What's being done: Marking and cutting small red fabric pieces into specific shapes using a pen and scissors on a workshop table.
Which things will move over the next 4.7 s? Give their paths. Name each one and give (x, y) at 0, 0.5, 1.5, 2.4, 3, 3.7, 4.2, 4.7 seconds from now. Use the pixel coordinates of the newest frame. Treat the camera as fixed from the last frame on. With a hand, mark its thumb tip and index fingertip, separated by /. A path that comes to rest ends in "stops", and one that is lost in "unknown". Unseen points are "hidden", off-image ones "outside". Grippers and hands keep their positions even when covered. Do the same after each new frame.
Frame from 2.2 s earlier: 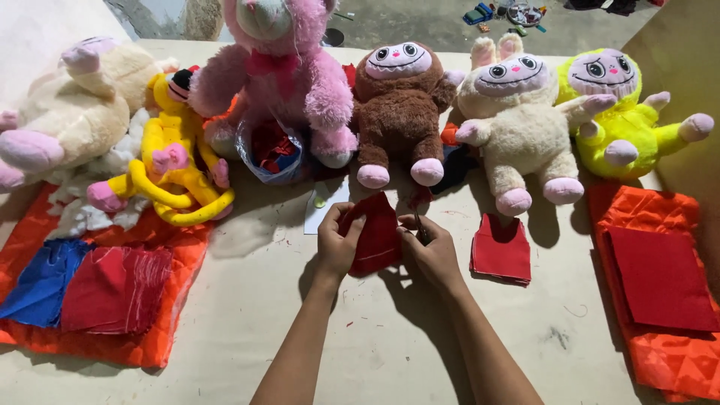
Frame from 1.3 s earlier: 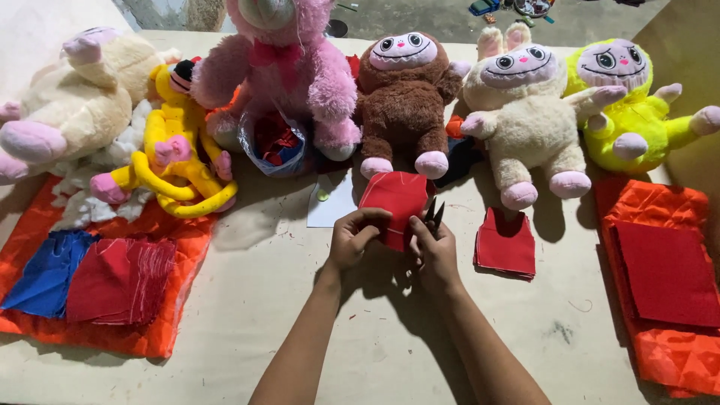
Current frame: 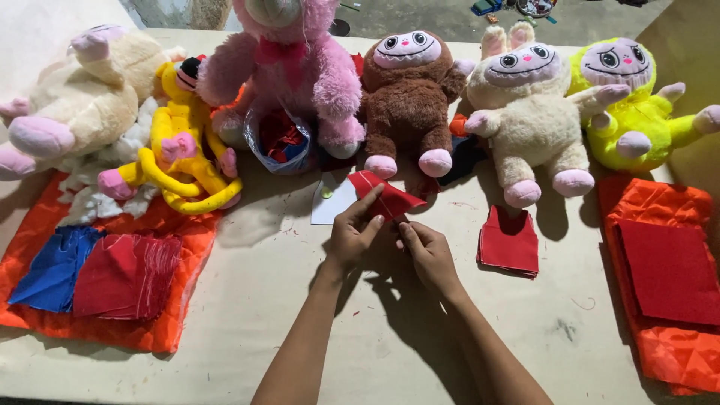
red fabric piece with white markings: (386, 196) (387, 196) (387, 196) (385, 196) (360, 226) (405, 210) (377, 190) (383, 191)
small black thread snips: (403, 225) (404, 225) (402, 229) (401, 229) (442, 215) (454, 211) (405, 224) (400, 229)
left hand: (384, 217)/(382, 184) (389, 220)/(387, 184) (391, 222)/(388, 185) (391, 224)/(386, 185) (339, 208)/(351, 201) (372, 205)/(379, 175) (373, 212)/(359, 175) (387, 217)/(361, 173)
right hand: (404, 223)/(393, 239) (404, 223)/(396, 239) (402, 222)/(393, 236) (399, 224)/(391, 239) (431, 209)/(415, 205) (421, 207)/(427, 204) (407, 220)/(391, 220) (402, 223)/(389, 224)

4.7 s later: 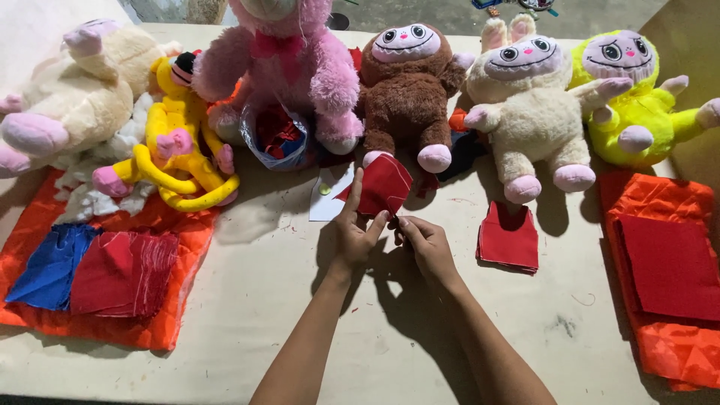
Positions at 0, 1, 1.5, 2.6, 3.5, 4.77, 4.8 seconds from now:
red fabric piece with white markings: (381, 188) (384, 189) (387, 189) (385, 189) (388, 193) (397, 194) (397, 194)
left hand: (386, 214)/(359, 170) (389, 215)/(360, 171) (391, 217)/(363, 172) (388, 212)/(378, 180) (393, 217)/(378, 180) (403, 220)/(381, 184) (403, 220)/(381, 184)
right hand: (401, 220)/(387, 222) (402, 221)/(390, 224) (404, 219)/(395, 213) (407, 218)/(398, 214) (406, 218)/(396, 212) (413, 216)/(402, 215) (413, 216)/(402, 215)

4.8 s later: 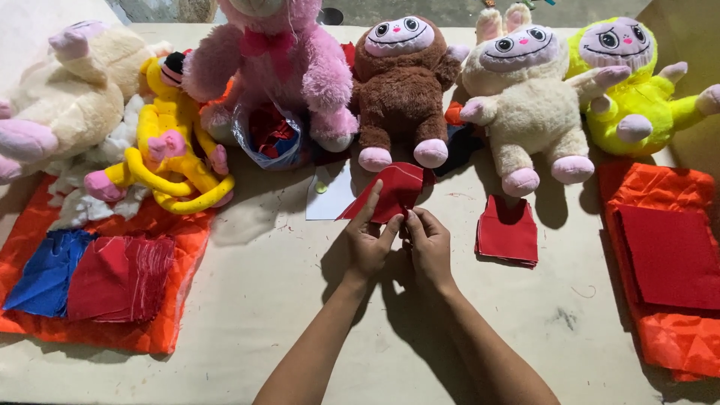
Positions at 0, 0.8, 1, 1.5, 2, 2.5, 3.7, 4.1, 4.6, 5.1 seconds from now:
red fabric piece with white markings: (393, 191) (394, 192) (394, 191) (369, 184) (370, 192) (376, 192) (372, 196) (381, 200) stops
small black thread snips: (408, 220) (407, 221) (408, 219) (405, 218) (399, 226) (396, 225) (389, 218) (391, 223) stops
left hand: (399, 218)/(376, 181) (398, 216)/(375, 180) (399, 217)/(376, 180) (371, 204)/(353, 172) (362, 199)/(366, 180) (378, 202)/(371, 181) (371, 211)/(369, 184) (381, 218)/(380, 188) stops
right hand: (409, 213)/(398, 212) (407, 212)/(397, 210) (409, 212)/(397, 214) (412, 211)/(406, 204) (403, 215)/(394, 180) (399, 221)/(391, 189) (399, 220)/(385, 218) (399, 220)/(387, 222) (397, 220)/(388, 225) (397, 222)/(391, 229)

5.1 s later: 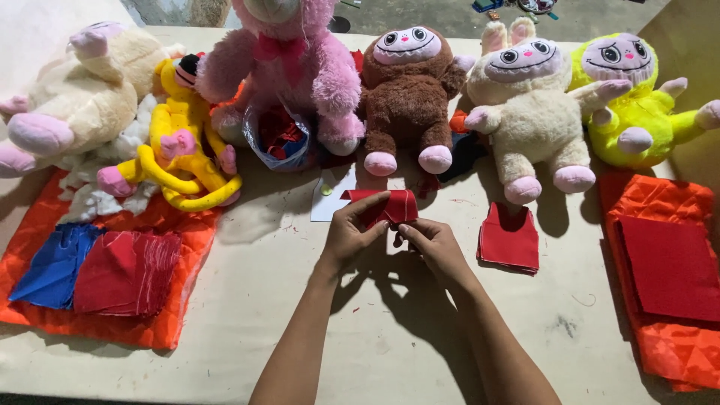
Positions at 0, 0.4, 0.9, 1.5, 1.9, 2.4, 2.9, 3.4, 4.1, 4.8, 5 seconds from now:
red fabric piece with white markings: (390, 206) (390, 205) (391, 207) (395, 210) (395, 210) (394, 208) (397, 210) (398, 213) (398, 220) (396, 227) (396, 227)
left hand: (389, 225)/(388, 191) (392, 226)/(388, 191) (392, 228)/(389, 192) (395, 230)/(392, 196) (395, 232)/(392, 196) (390, 226)/(390, 196) (394, 230)/(393, 196) (397, 232)/(397, 198) (396, 239)/(400, 205) (391, 249)/(397, 212) (391, 249)/(397, 213)
right hand: (401, 226)/(395, 232) (402, 225)/(396, 230) (401, 225)/(396, 228) (402, 226)/(396, 229) (401, 225)/(397, 230) (401, 223)/(399, 232) (396, 225)/(399, 238) (400, 225)/(402, 239) (395, 228)/(402, 244) (397, 238)/(404, 250) (398, 239)/(404, 250)

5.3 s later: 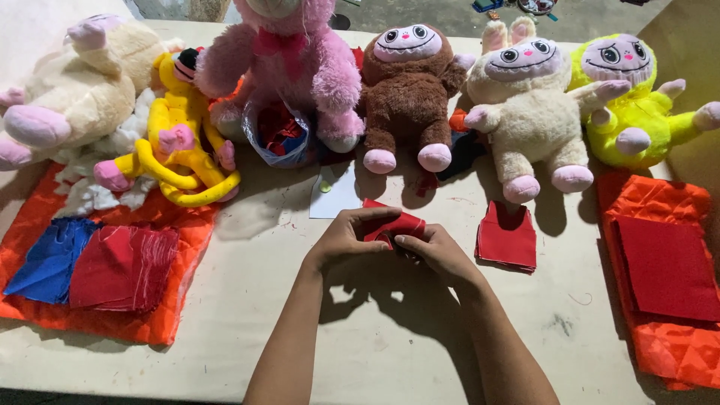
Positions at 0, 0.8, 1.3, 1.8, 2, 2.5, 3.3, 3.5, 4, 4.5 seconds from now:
red fabric piece with white markings: (395, 226) (384, 202) (392, 193) (389, 195) (390, 192) (379, 201) (381, 204) (386, 206) (385, 212) (383, 211)
small black thread snips: hidden (430, 205) (446, 203) (441, 204) (440, 203) (439, 205) (432, 210) stops
left hand: (390, 251)/(397, 210) (384, 228)/(381, 190) (353, 191)/(350, 182) (290, 127)/(288, 112) (361, 178)/(348, 159) (371, 200)/(348, 168) (373, 216)/(384, 193) (379, 213)/(382, 190) (397, 224)/(395, 205) (392, 220)/(394, 204)
right hand: (394, 240)/(400, 250) (419, 210)/(405, 202) (435, 200)/(418, 196) (427, 201)/(414, 197) (429, 201)/(417, 195) (432, 204)/(412, 207) (403, 219)/(405, 208) stops

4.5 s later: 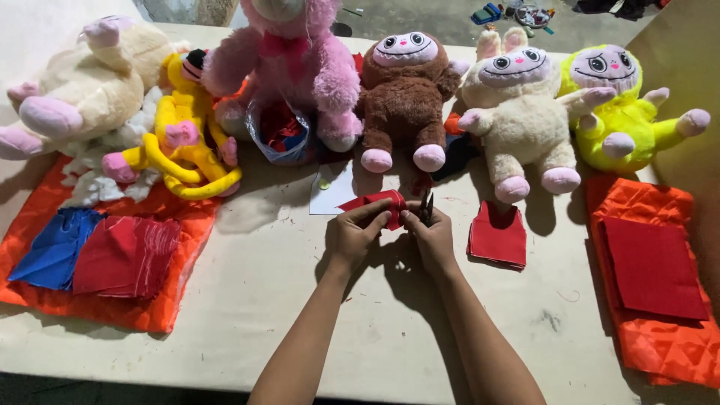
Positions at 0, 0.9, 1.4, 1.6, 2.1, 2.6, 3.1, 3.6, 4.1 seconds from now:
red fabric piece with white markings: (379, 207) (352, 192) (357, 192) (359, 191) (360, 190) (367, 192) (374, 194) (376, 195) (378, 199)
small black thread snips: (425, 207) (394, 212) (395, 212) (396, 211) (396, 211) (398, 212) (399, 216) stops
left hand: (387, 215)/(390, 200) (371, 197)/(365, 182) (381, 203)/(369, 183) (384, 205)/(371, 182) (384, 204)/(367, 178) (386, 205)/(364, 173) (394, 210)/(371, 173) (394, 212)/(370, 172) (395, 213)/(378, 181)
right hand: (400, 211)/(402, 203) (399, 212)/(386, 207) (399, 213)/(388, 210) (401, 211)/(389, 208) (399, 210)/(390, 207) (399, 210)/(400, 200) (400, 210)/(402, 195) (401, 209)/(405, 195) (406, 209)/(411, 198)

